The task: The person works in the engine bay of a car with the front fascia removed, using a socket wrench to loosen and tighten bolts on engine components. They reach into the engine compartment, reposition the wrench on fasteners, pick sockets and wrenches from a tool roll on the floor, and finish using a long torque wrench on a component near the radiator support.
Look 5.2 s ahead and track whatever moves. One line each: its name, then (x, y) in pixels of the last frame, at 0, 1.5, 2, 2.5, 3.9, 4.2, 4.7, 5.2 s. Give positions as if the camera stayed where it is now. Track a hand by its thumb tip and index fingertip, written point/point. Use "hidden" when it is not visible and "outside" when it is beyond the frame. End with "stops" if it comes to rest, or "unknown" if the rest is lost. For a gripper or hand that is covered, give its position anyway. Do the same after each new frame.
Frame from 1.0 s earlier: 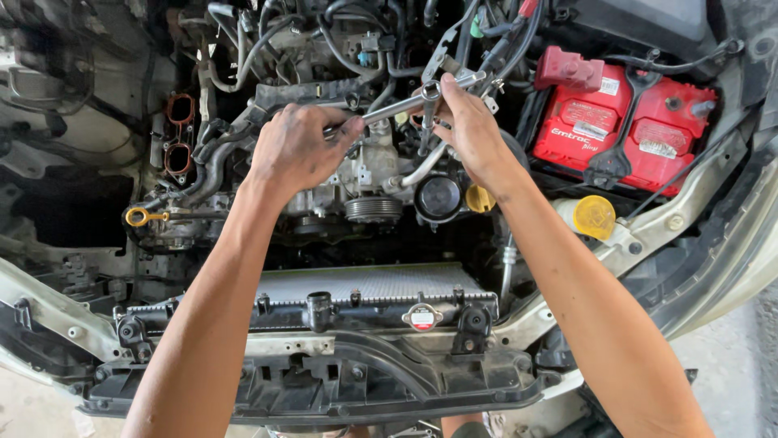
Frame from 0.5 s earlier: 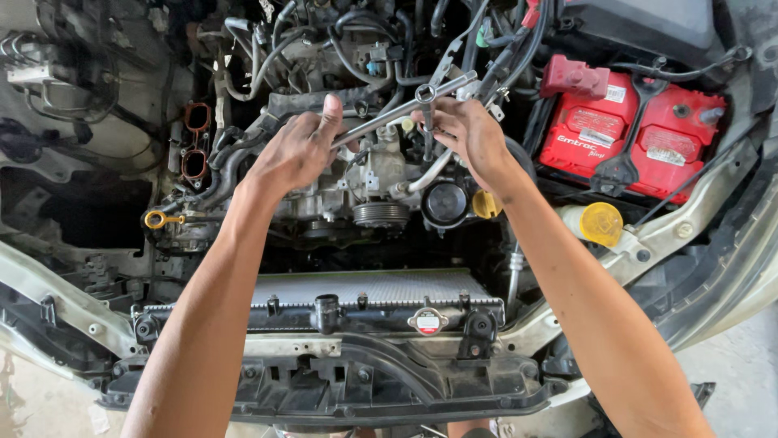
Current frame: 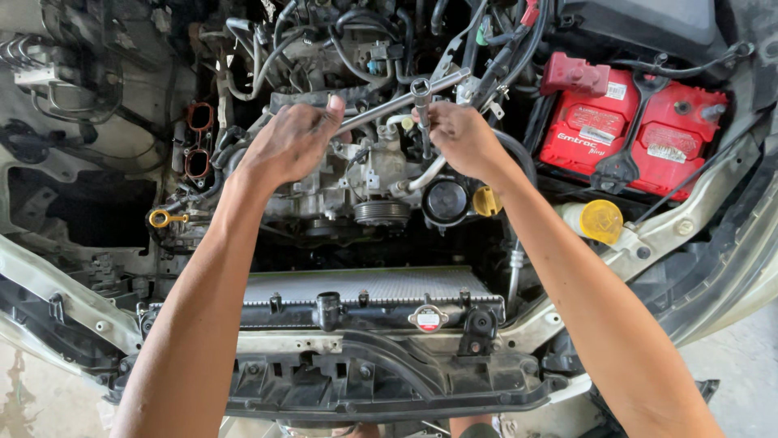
chrome sliding T-handle wrench: (379, 113) outside outside outside outside outside outside outside
chrome extension bar with deep socket: (424, 128) outside outside outside outside outside outside outside
left hand: (341, 100)/(339, 145) outside outside outside outside outside outside outside
right hand: (433, 134)/(417, 116) outside outside outside outside outside outside outside

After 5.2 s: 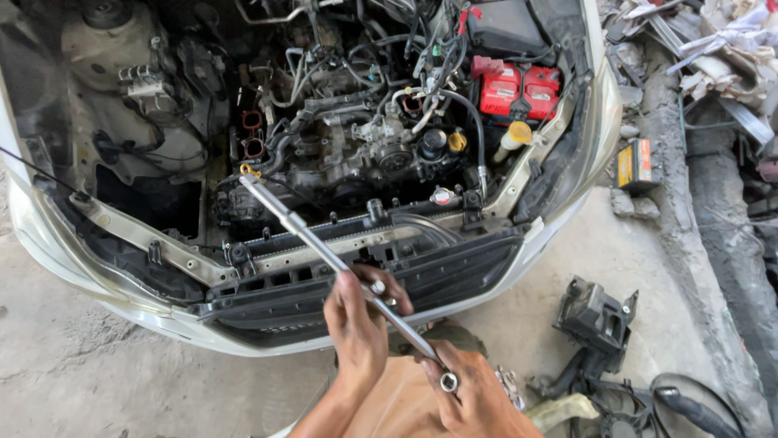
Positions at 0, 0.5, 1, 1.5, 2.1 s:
chrome sliding T-handle wrench: (338, 265) (304, 251) (356, 231) (452, 213) (437, 209)
chrome extension bar with deep socket: (455, 387) (451, 374) (452, 368) (543, 349) (524, 338)
left hand: (344, 276)/(381, 284) (378, 302)/(409, 317) (397, 299)/(417, 321) (453, 322)/(453, 323) (441, 312)/(452, 322)
right hand: (431, 362)/(422, 352) (425, 364)/(412, 344) (426, 364)/(428, 341) (456, 353)/(464, 319) (448, 336)/(445, 299)

